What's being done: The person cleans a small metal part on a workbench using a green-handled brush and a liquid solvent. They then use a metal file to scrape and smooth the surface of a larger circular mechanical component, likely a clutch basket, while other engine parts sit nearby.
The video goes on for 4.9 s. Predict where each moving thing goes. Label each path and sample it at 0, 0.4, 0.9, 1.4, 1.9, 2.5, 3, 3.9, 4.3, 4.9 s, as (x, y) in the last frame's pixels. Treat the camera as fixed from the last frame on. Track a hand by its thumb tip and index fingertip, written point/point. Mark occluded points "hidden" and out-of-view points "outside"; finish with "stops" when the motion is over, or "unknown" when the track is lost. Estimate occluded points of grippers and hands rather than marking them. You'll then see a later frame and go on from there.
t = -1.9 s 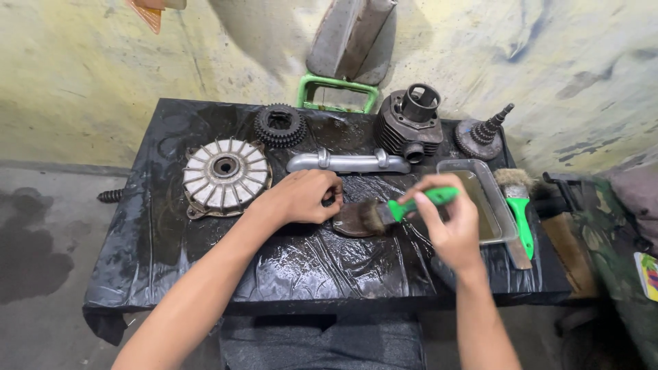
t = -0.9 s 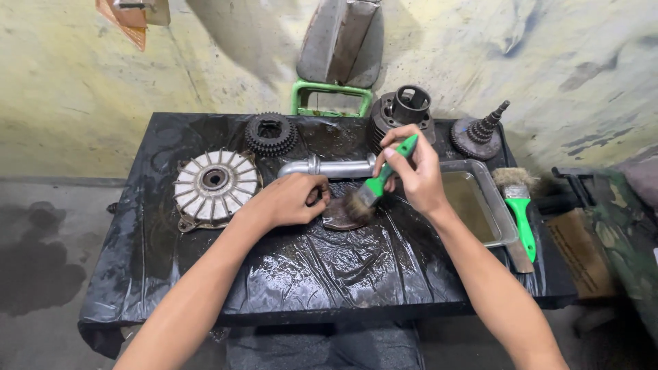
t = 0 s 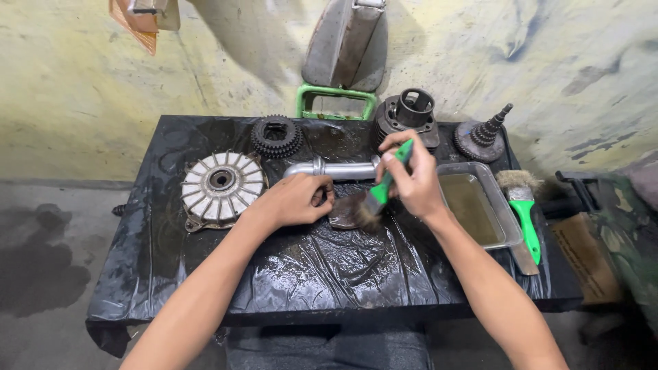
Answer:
left hand: (336, 202)/(325, 200) (336, 203)/(325, 199) (333, 202)/(331, 196) (336, 201)/(335, 191) stops
right hand: (387, 155)/(385, 147) (395, 152)/(392, 146) (382, 160)/(379, 153) (381, 163)/(379, 159) (386, 159)/(382, 156) (405, 149)/(403, 144) (400, 150)/(396, 145) (399, 150)/(396, 146) (390, 157)/(386, 152) (396, 151)/(393, 144)

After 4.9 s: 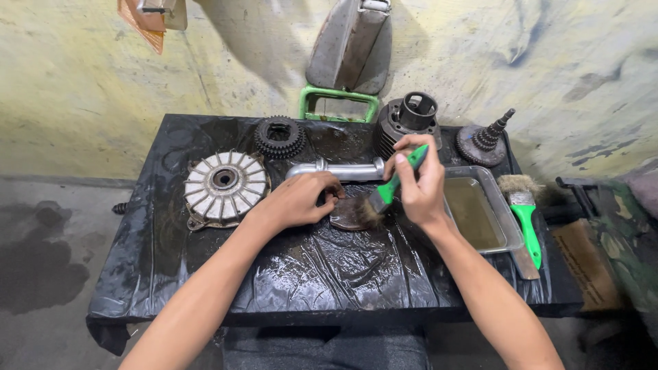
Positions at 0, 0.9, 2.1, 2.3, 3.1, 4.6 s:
green-handled brush with dark wet bristles: (391, 187) (374, 191) (373, 187) (392, 179) (375, 190) (503, 161)
right hand: (399, 153)/(396, 146) (383, 158)/(382, 151) (382, 159)/(386, 150) (405, 146)/(407, 142) (383, 157)/(385, 151) (518, 167)/(526, 161)

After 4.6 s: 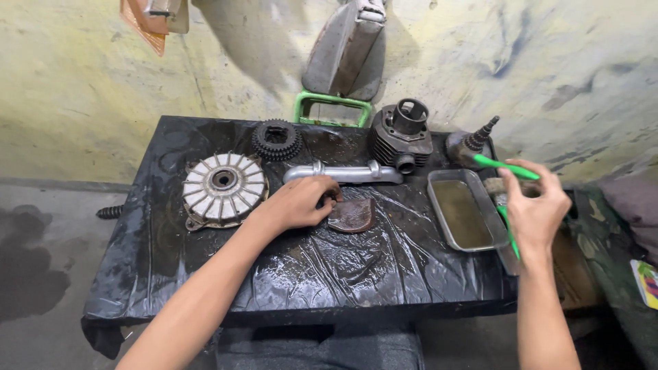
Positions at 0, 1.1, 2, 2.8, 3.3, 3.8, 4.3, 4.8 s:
green-handled brush with dark wet bristles: (491, 163) (471, 188) stops
flat metal file: (509, 258) (515, 238) (407, 242) (404, 241) (389, 223) (381, 207) (367, 182) (378, 178)
left hand: (330, 201)/(337, 193) (329, 202)/(338, 198) (328, 201)/(337, 201) (325, 201)/(337, 187) (319, 193)/(330, 180) (322, 195)/(326, 175) (323, 197)/(327, 176) (325, 202)/(329, 181)
right hand: (504, 170)/(512, 164) (526, 267)/(537, 261) (445, 277)/(429, 243) (441, 274)/(418, 241) (425, 253)/(405, 220) (411, 244)/(394, 219) (386, 220)/(374, 193) (404, 204)/(389, 180)

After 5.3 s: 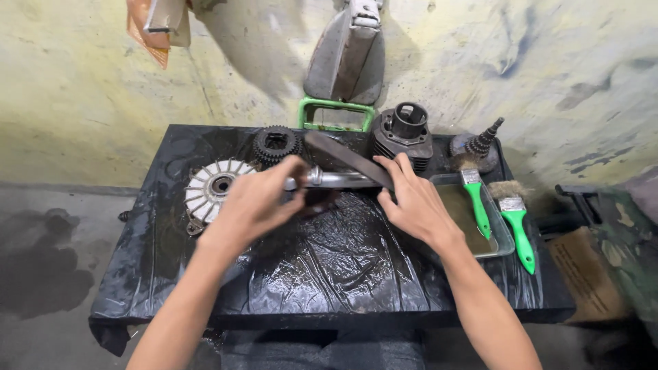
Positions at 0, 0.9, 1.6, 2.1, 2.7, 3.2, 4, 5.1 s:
small rusty half-round metal plate: (317, 201) (234, 164) (254, 170) (254, 170) (254, 170) (254, 170) (226, 183) (223, 186)
flat metal file: (359, 163) (358, 155) (357, 157) (357, 154) (370, 147) (366, 148) (348, 206) (336, 204)
round ribbed silver clutch housing: (218, 191) (218, 191) (230, 193) (243, 220) (339, 245) (340, 237) (332, 240) (332, 240)
left hand: (297, 198)/(304, 176) (195, 180)/(199, 172) (246, 198)/(224, 191) (254, 218)/(233, 219) (359, 244)/(334, 237) (360, 239)/(334, 237) (242, 187)/(215, 161) (307, 167)/(305, 165)
right hand: (382, 193)/(375, 160) (384, 188)/(382, 165) (384, 190)/(378, 166) (386, 190)/(381, 164) (396, 182)/(396, 158) (394, 186)/(390, 159) (385, 215)/(362, 195) (375, 216)/(359, 203)

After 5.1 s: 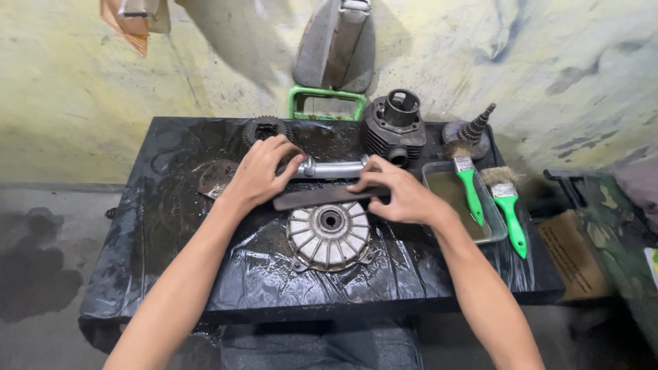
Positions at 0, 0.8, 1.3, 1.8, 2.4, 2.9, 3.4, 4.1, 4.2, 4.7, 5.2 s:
flat metal file: (333, 195) (327, 191) (322, 193) (319, 195) (344, 196) (343, 198) (346, 196) (361, 193) (337, 198) (339, 201) (329, 199)
left hand: (302, 158)/(300, 156) (302, 160)/(301, 161) (303, 159)/(305, 158) (297, 154)/(300, 153) (296, 152)/(300, 151) (291, 148)/(286, 148) (275, 148)/(297, 139) (286, 154)/(302, 142) stops
right hand: (372, 206)/(356, 193) (363, 204)/(357, 190) (366, 208)/(352, 193) (364, 209)/(350, 196) (382, 205)/(367, 194) (383, 208)/(368, 197) (386, 204)/(371, 196) (396, 197)/(384, 187) (377, 205)/(363, 196) (375, 211)/(361, 200) (369, 211)/(353, 199)

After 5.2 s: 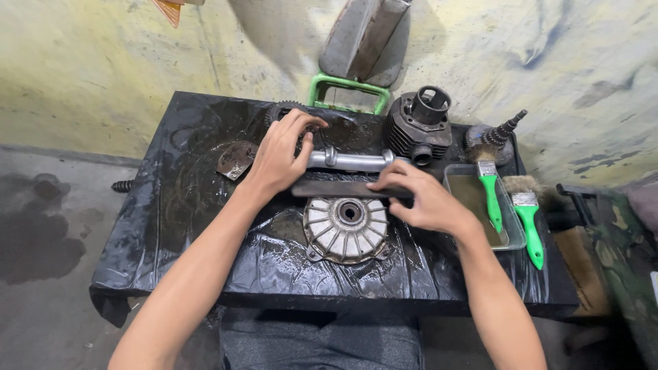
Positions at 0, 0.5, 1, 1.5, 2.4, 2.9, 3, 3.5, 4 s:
flat metal file: (352, 189) (367, 182) (371, 184) (368, 186) (353, 188) (358, 188) (372, 189) (387, 207) (381, 233)
right hand: (391, 205)/(376, 192) (406, 198)/(393, 186) (410, 198)/(397, 184) (407, 197)/(396, 185) (394, 202)/(381, 190) (398, 204)/(384, 192) (411, 204)/(397, 191) (425, 244)/(402, 218) (377, 282)/(385, 255)

